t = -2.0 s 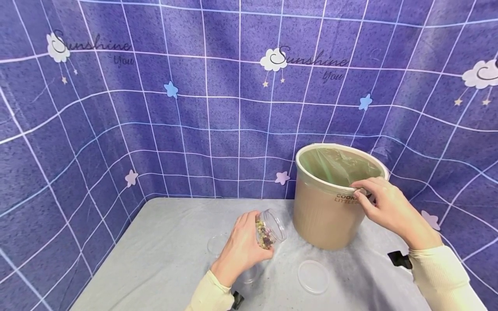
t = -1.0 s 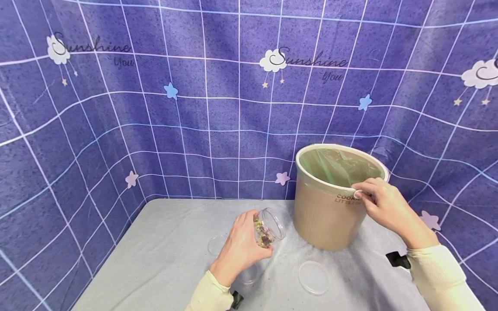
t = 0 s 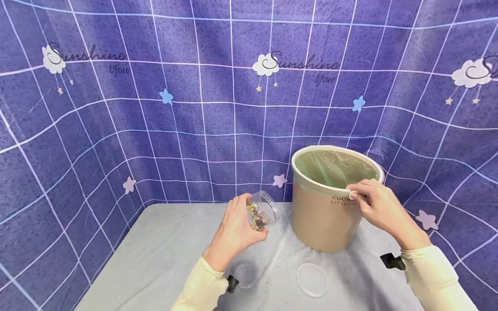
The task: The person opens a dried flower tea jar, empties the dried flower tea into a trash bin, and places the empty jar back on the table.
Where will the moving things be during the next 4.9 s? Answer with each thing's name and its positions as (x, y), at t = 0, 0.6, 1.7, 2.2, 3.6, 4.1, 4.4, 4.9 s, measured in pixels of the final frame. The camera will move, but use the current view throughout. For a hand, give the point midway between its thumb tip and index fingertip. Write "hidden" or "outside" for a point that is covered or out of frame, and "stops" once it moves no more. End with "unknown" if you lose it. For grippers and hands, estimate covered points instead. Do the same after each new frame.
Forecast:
clear plastic tea jar: (261, 210) (269, 192) (279, 162) (289, 150) (303, 139) (305, 141) (308, 141) (310, 142)
left hand: (254, 214) (261, 197) (270, 166) (278, 153) (292, 142) stops

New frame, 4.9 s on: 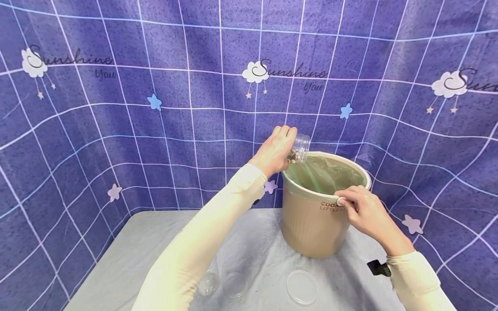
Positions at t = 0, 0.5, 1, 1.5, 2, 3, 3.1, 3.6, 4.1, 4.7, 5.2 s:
clear plastic tea jar: (299, 148) (302, 148) (305, 147) (309, 147) (310, 152) (315, 158) (315, 159) (317, 159) (316, 157) (306, 149) (301, 142)
left hand: (284, 147) (288, 145) (293, 141) (298, 141) (300, 143) (315, 148) (316, 149) (318, 151) (308, 146) (293, 147) (291, 148)

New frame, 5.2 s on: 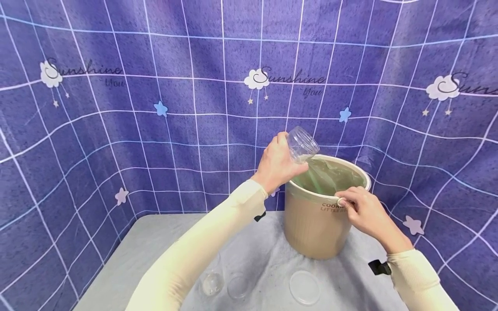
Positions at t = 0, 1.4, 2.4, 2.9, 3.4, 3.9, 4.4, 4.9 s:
clear plastic tea jar: (300, 144) (270, 191) (270, 225) (271, 236) (272, 245) (273, 255) (274, 262) (274, 267)
left hand: (291, 151) (267, 194) (267, 230) (267, 242) (267, 248) (270, 256) (270, 265) (269, 270)
right hand: (333, 200) (333, 198) (333, 195) (334, 195) (331, 204) (331, 208) (331, 212) (333, 214)

